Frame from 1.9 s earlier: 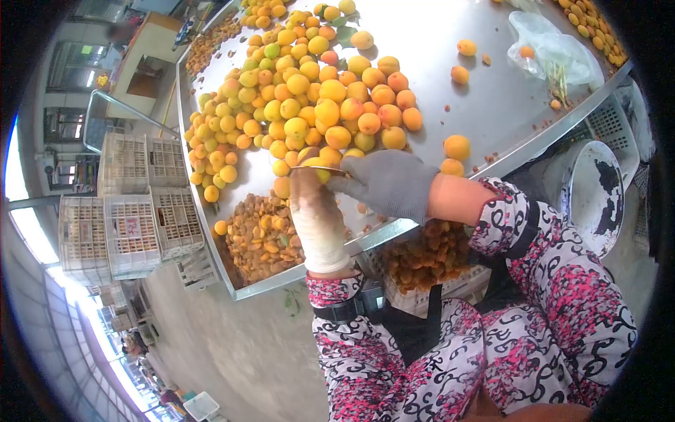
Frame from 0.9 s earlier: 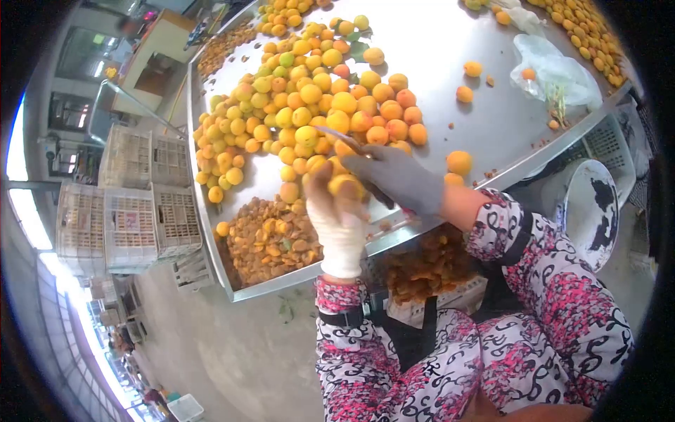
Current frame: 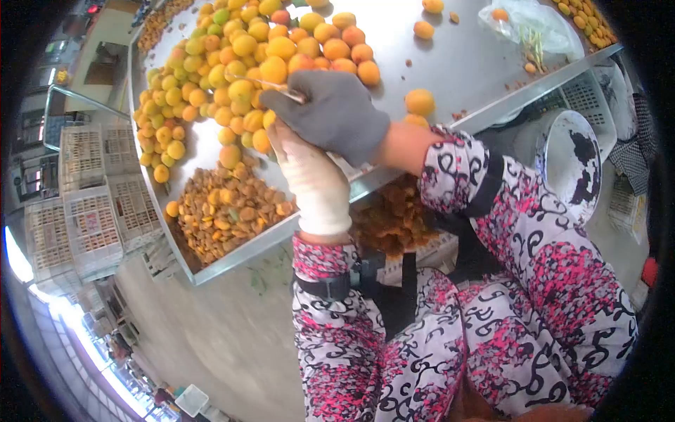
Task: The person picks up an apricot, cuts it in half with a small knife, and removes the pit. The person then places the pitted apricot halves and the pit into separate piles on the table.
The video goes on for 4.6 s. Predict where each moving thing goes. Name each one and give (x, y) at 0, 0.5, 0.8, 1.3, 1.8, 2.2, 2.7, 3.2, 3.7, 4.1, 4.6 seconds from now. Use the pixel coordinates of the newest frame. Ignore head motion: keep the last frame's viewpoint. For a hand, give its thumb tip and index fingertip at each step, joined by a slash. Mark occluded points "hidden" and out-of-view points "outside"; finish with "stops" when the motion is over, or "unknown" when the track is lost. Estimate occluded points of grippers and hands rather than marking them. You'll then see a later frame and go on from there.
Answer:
small curved knife: (295, 96) (333, 114) (341, 128) (318, 130) (355, 19) (367, 12) (335, 81) (294, 94) (295, 152) (293, 152) (290, 132)
yellow apricot: (305, 154) (324, 161) (321, 168) (305, 168) (292, 140) (308, 139) (333, 139) stops
orange apricot: (343, 69) (343, 69) (343, 69) (343, 69) (343, 69) (323, 67) (323, 82) (231, 127) (225, 151) (236, 139) (232, 130)
left hand: (314, 138)/(290, 108) (291, 159)/(312, 137) (336, 187)/(304, 153) (315, 179)/(289, 151) (299, 138)/(284, 127) (317, 105)/(302, 68) (325, 128)/(296, 96) (273, 145)/(240, 114) (258, 166)/(247, 134) (232, 141)/(264, 117) (263, 140)/(263, 123)
right hand: (267, 103)/(300, 110) (312, 154)/(333, 153) (332, 165)/(308, 158) (305, 170)/(281, 166) (341, 28)/(347, 59) (351, 11)/(354, 42) (315, 83)/(303, 103) (285, 122)/(292, 123) (289, 173)/(316, 164) (286, 179)/(295, 163) (293, 159)/(279, 149)

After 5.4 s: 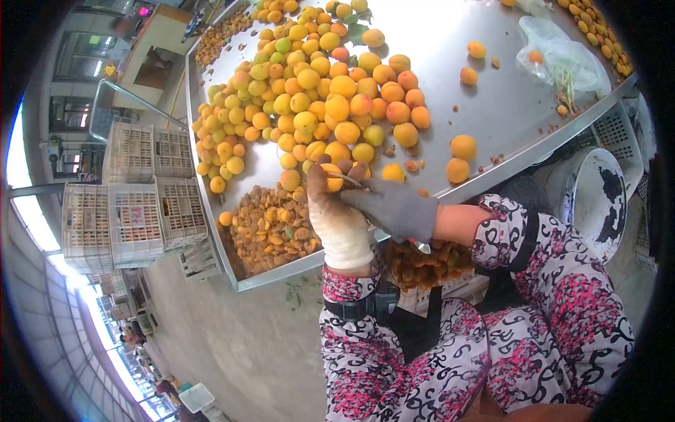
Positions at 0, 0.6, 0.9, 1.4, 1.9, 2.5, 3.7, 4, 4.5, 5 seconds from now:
small curved knife: (356, 184) (374, 148) (371, 148) (372, 140) (407, 79) (427, 78) (398, 132) (449, 126) (441, 118) (385, 129)
orange apricot: (330, 177) (336, 183) (358, 178) (366, 190) (404, 181) (405, 180) (380, 184) (399, 215) (448, 238) hidden
large yellow-orange apricot: (463, 148) (463, 148) (463, 148) (463, 148) (463, 148) (463, 148) (466, 151) (466, 152) (439, 134) (386, 171)
left hand: (312, 173)/(326, 159) (345, 187)/(329, 160) (365, 189)/(365, 164) (371, 193)/(362, 163) (378, 176)/(396, 164) (381, 174)/(394, 153) (370, 193)/(372, 170) (388, 210)/(395, 189) (426, 238)/(433, 213) (391, 187)/(367, 144)
right hand: (363, 215)/(343, 199) (362, 185)/(370, 174) (362, 173)/(376, 161) (362, 161)/(371, 154) (372, 87)/(377, 106) (405, 69)/(409, 94) (398, 146)/(398, 136) (454, 142)/(459, 130) (438, 142)/(438, 127) (374, 162)/(378, 159)

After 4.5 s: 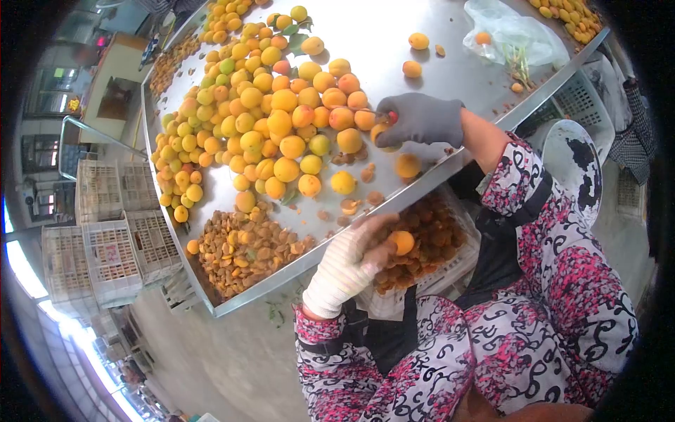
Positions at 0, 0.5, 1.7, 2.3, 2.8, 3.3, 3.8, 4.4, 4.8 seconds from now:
small curved knife: (384, 116) (320, 138) (316, 168) (324, 159) (309, 187) (311, 183) (310, 191) (311, 177) (305, 177)
large yellow-orange apricot: (382, 134) (326, 181) (310, 203) (291, 202) (271, 195) (273, 191) (280, 186) (280, 180) (279, 179)
left hand: (383, 243)/(388, 216) (335, 197)/(305, 157) (310, 211)/(304, 183) (300, 200)/(283, 182) (258, 208)/(262, 173) (265, 199)/(263, 172) (267, 193)/(287, 171) (270, 184)/(277, 166) (276, 185)/(283, 161)
right hand: (383, 142)/(383, 126) (310, 175)/(318, 170) (317, 187)/(312, 183) (311, 171)/(331, 164) (305, 203)/(321, 194) (306, 198)/(323, 191) (303, 202)/(318, 198) (303, 200)/(316, 193) (303, 194)/(313, 186)

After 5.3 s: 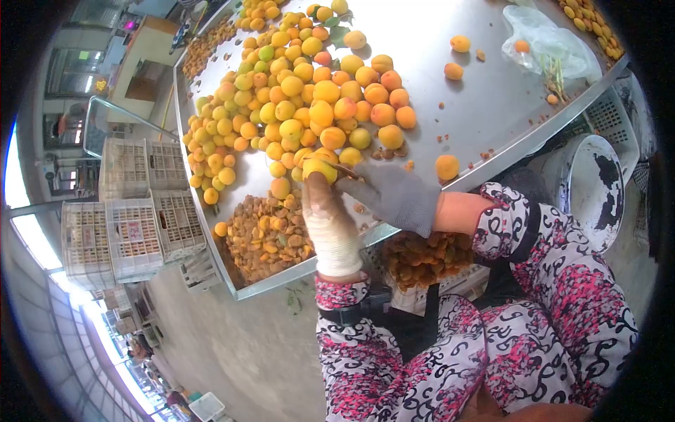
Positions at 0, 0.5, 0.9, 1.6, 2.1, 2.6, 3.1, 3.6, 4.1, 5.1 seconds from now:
small curved knife: (350, 174) (347, 182) (346, 181) (340, 182) (340, 181) (348, 132) (333, 123) (341, 168) (339, 141) (364, 87)
large yellow-orange apricot: (320, 169) (324, 174) (327, 175) (322, 175) (322, 175) (330, 184) (328, 168) hidden hidden (346, 185)
left hand: (321, 176)/(325, 160) (334, 183)/(322, 162) (334, 182)/(322, 164) (326, 178)/(315, 164) (314, 179)/(318, 166) (330, 186)/(300, 164) (334, 173)/(318, 151) (362, 175)/(357, 153) (344, 173)/(346, 157) (317, 176)/(348, 155)
right hand: (345, 191)/(352, 184) (342, 196)/(354, 187) (344, 216)/(339, 195) (349, 218)/(335, 197) (334, 194)/(351, 186) (334, 159)/(346, 170) (315, 150)/(315, 146) (325, 169)/(347, 165) (322, 156)/(346, 155) (335, 126)/(346, 144)

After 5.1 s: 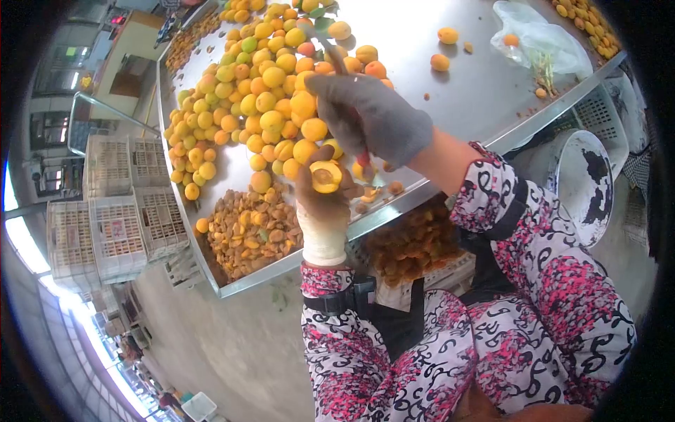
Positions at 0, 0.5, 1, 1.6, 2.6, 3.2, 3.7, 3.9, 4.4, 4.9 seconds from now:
small curved knife: (342, 74) (354, 60) (355, 66) (364, 64) (333, 73) (283, 168) (348, 77) (349, 75) (363, 63) (357, 65)
large yellow-orange apricot: (325, 177) (349, 170) (350, 173) (353, 179) (358, 195) (352, 185) (346, 176) stops
left hand: (294, 168)/(327, 146) (365, 173)/(350, 147) (368, 175)/(349, 154) (366, 183)/(349, 158) (362, 191)/(354, 167) (335, 169)/(349, 155) (348, 161)/(345, 143) (346, 168)/(341, 146) (316, 165)/(335, 154) (325, 164)/(353, 160)
right hand: (310, 114)/(323, 134) (309, 67)/(324, 98) (316, 76)/(321, 104) (321, 81)/(330, 107) (299, 94)/(329, 126) (266, 191)/(289, 177) (306, 100)/(300, 110) (307, 91)/(295, 95) (316, 77)/(322, 103) (319, 81)/(318, 107)

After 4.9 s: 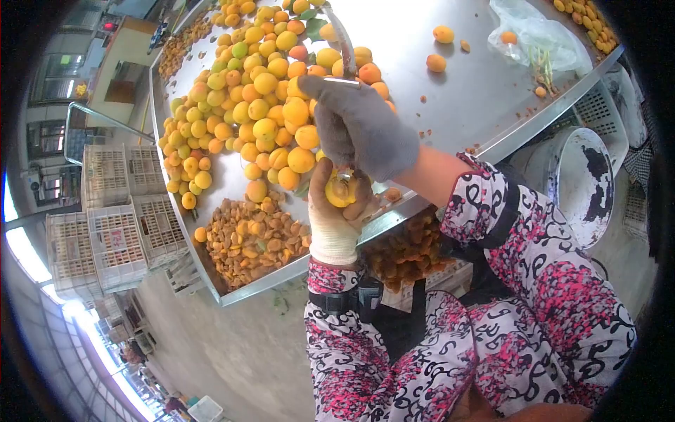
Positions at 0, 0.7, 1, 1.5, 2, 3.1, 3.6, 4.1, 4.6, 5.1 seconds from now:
small curved knife: (349, 74) (362, 71) (350, 77) (297, 138) (330, 80) (350, 143) (327, 156) (331, 138) (340, 169) (381, 57)
large yellow-orange apricot: (341, 190) (338, 197) (344, 202) (340, 205) (320, 180) hidden hidden hidden hidden hidden
golden apricot: (368, 133) (368, 133) (368, 133) (368, 133) hidden hidden (324, 166) (315, 179) (310, 188) (339, 171)
left hand: (320, 175)/(349, 170) (313, 175)/(348, 173) (318, 174)/(352, 175) (360, 188)/(344, 160) (295, 165)/(323, 158) (351, 192)/(355, 175) (333, 186)/(328, 158) (330, 186)/(305, 158) (322, 200)/(300, 168) (352, 178)/(330, 154)
right hand: (310, 93)/(310, 119) (326, 69)/(358, 107) (316, 78)/(351, 117) (255, 162)/(270, 163) (291, 95)/(289, 106) (367, 145)/(365, 127) (330, 174)/(326, 147) (328, 169)/(324, 155) (337, 190)/(347, 178) (369, 66)/(370, 88)

